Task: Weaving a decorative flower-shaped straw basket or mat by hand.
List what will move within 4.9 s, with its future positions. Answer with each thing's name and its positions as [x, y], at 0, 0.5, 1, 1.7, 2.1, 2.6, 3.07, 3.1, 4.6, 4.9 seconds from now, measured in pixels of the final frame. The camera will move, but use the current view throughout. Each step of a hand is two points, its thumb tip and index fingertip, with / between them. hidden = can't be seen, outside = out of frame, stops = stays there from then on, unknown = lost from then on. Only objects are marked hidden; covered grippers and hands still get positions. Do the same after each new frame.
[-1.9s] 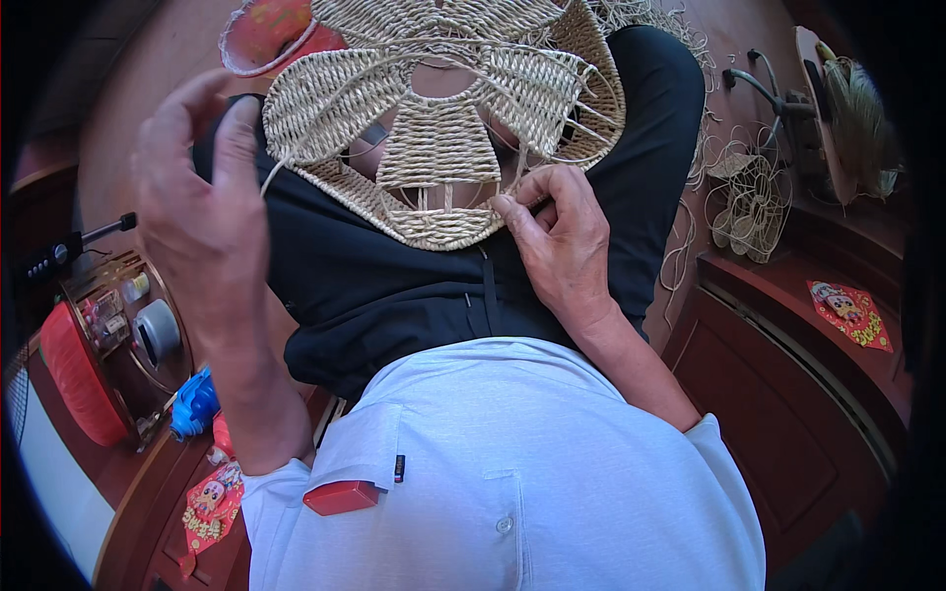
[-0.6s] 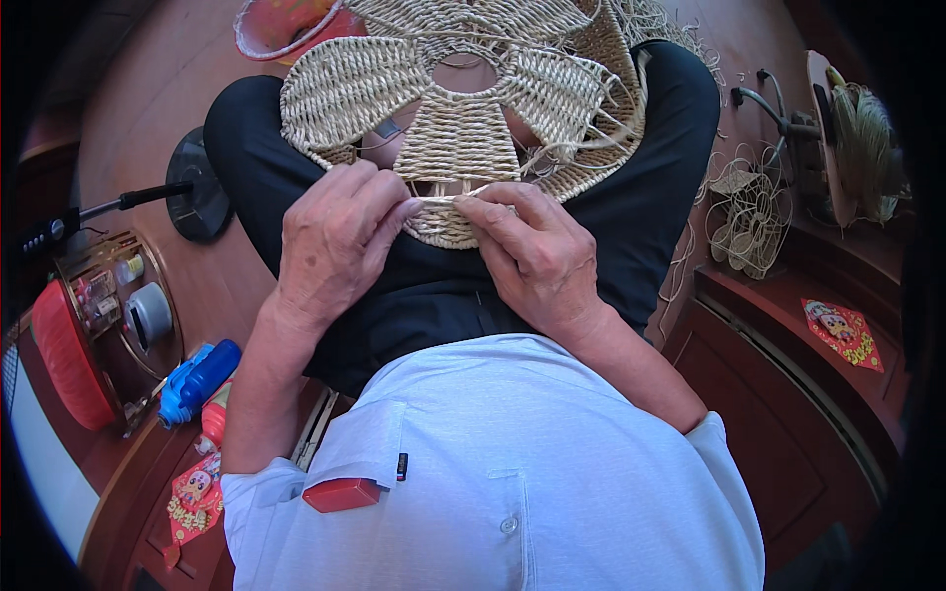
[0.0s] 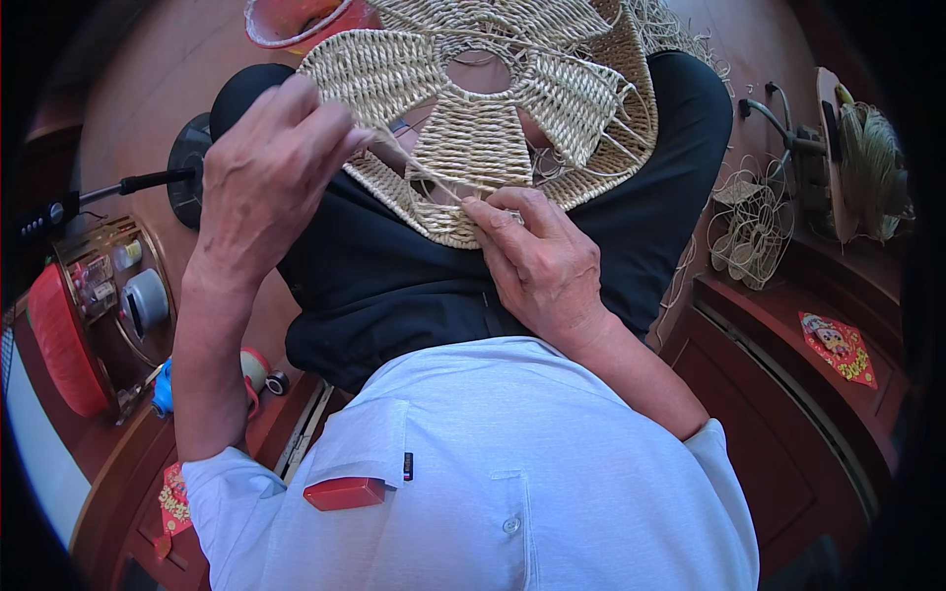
twisted straw strand: [399, 154] [503, 123] [469, 57] [466, 107] [303, 191] [266, 199] [400, 185] [399, 185] [414, 217] [423, 222]
left hand: [366, 133]/[335, 129] [479, 151]/[500, 102] [428, 195]/[429, 124] [428, 190]/[407, 125] [264, 176]/[272, 148] [160, 173]/[146, 156] [394, 210]/[394, 136] [394, 210]/[395, 135] [414, 214]/[412, 182] [397, 186]/[387, 183]
right hand: [487, 235]/[473, 204] [468, 239]/[470, 202] [462, 247]/[469, 197] [466, 248]/[463, 200] [456, 229]/[456, 195] [420, 198]/[442, 201] [418, 202]/[442, 205] [418, 202]/[442, 205] [421, 245]/[438, 244] [451, 195]/[449, 199]

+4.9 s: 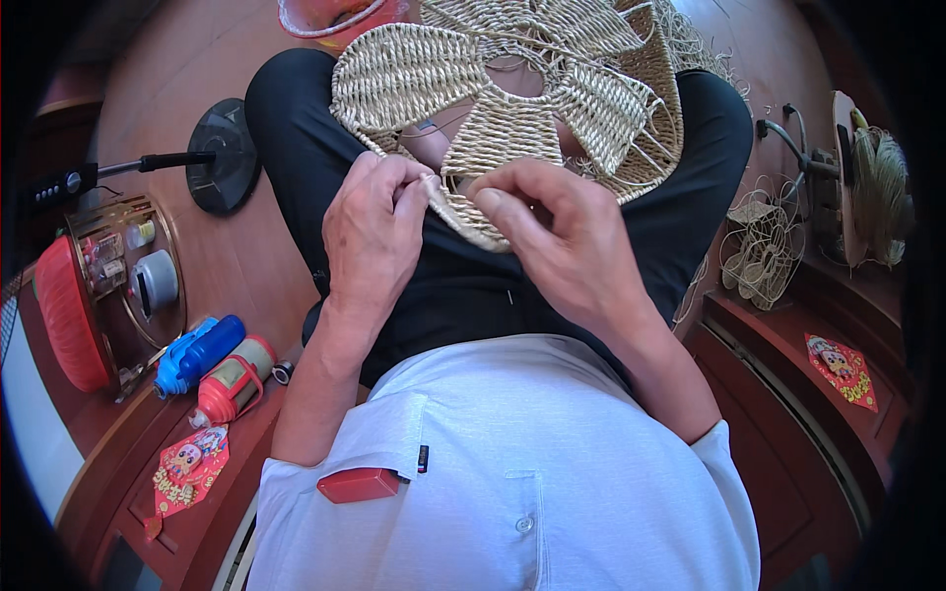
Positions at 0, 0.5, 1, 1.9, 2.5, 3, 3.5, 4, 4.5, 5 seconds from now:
twisted straw strand: [451, 219] [433, 200] [414, 169] [420, 104] [425, 62] [485, 186] [628, 173] [583, 90] [524, 60] [516, 62]
left hand: [427, 181]/[417, 178] [435, 195]/[432, 193] [429, 189]/[427, 178] [426, 184]/[433, 146] [426, 174]/[443, 130] [453, 188]/[463, 167] [491, 193]/[482, 188] [493, 220]/[501, 201] [498, 237]/[495, 197] [498, 250]/[494, 197]
right hand: [487, 192]/[482, 196] [486, 208]/[485, 192] [485, 189]/[477, 167] [489, 205]/[474, 145] [472, 198]/[449, 140] [515, 226]/[502, 194] [667, 192]/[678, 185] [553, 210]/[560, 207] [527, 194]/[543, 180] [537, 200]/[554, 182]

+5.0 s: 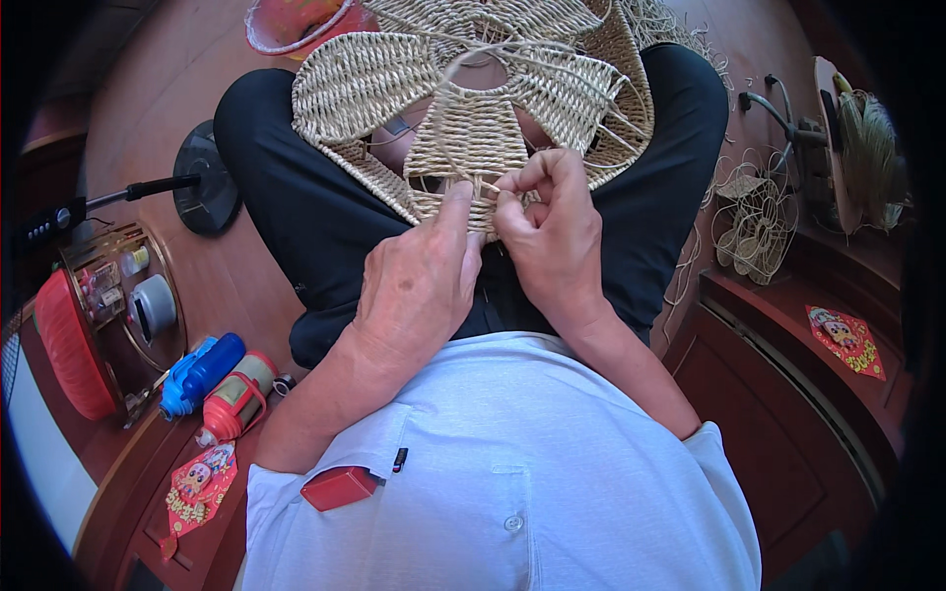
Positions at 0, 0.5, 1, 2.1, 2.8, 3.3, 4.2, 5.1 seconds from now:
twisted straw strand: [473, 56] [587, 182] [640, 159] [508, 199] [509, 199] [505, 198] [535, 217] [565, 156]
left hand: [474, 247]/[464, 194] [506, 204]/[503, 197] [534, 198]/[510, 203] [488, 209]/[487, 192] [486, 212]/[487, 192] [489, 209]/[488, 188] [506, 239]/[488, 248] [479, 190]/[509, 161]
right hand: [509, 193]/[523, 173] [615, 187]/[622, 176] [676, 172]/[681, 155] [540, 208]/[519, 180] [525, 187]/[515, 177] [514, 191]/[501, 185] [526, 197]/[544, 186] [532, 205]/[526, 193]

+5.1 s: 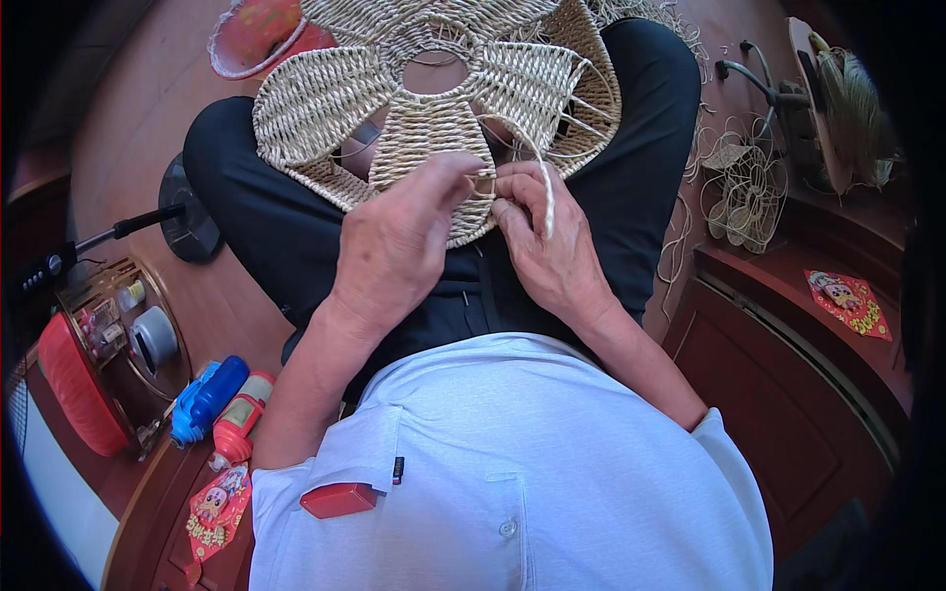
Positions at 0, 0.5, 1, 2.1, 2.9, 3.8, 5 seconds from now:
twisted straw strand: [532, 148] [522, 150] [416, 205] [442, 185] [433, 198] [390, 203] [335, 212]
left hand: [448, 193]/[474, 161] [462, 215]/[516, 158] [393, 225]/[387, 216] [349, 173]/[352, 158] [385, 203]/[394, 151] [374, 199]/[385, 146] [282, 165]/[310, 157]
right hand: [504, 202]/[498, 190] [508, 204]/[499, 192] [490, 211]/[482, 182] [530, 189]/[535, 183] [497, 197]/[514, 198] [409, 203]/[409, 190] [425, 208]/[431, 204]

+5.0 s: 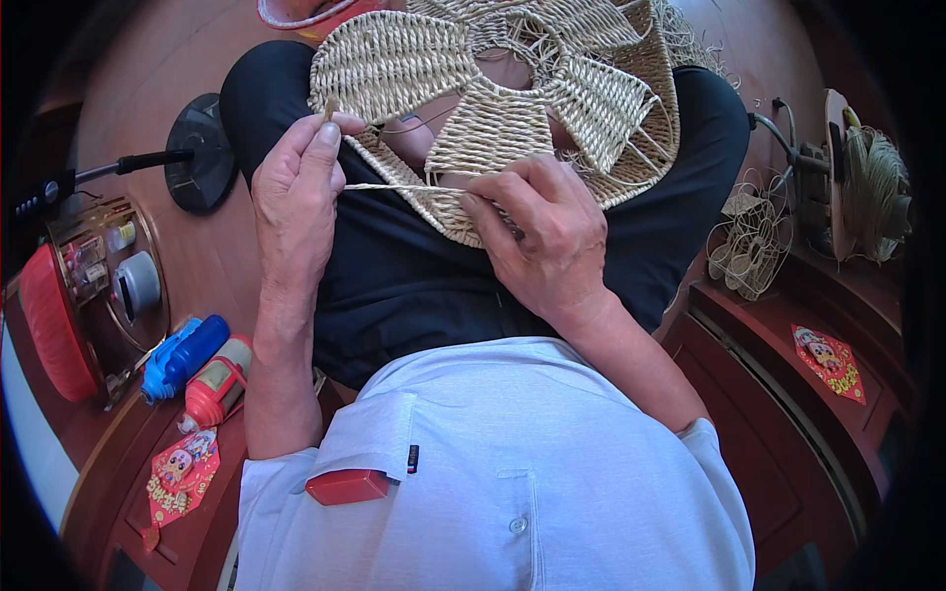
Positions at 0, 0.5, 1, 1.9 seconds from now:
twisted straw strand: [377, 186] [362, 178] [416, 174] [439, 178]
left hand: [331, 124]/[360, 123] [335, 116]/[358, 106] [399, 205]/[401, 130] [426, 184]/[427, 130]
right hand: [475, 202]/[483, 199] [436, 188]/[454, 190] [433, 188]/[453, 193] [460, 196]/[470, 182]

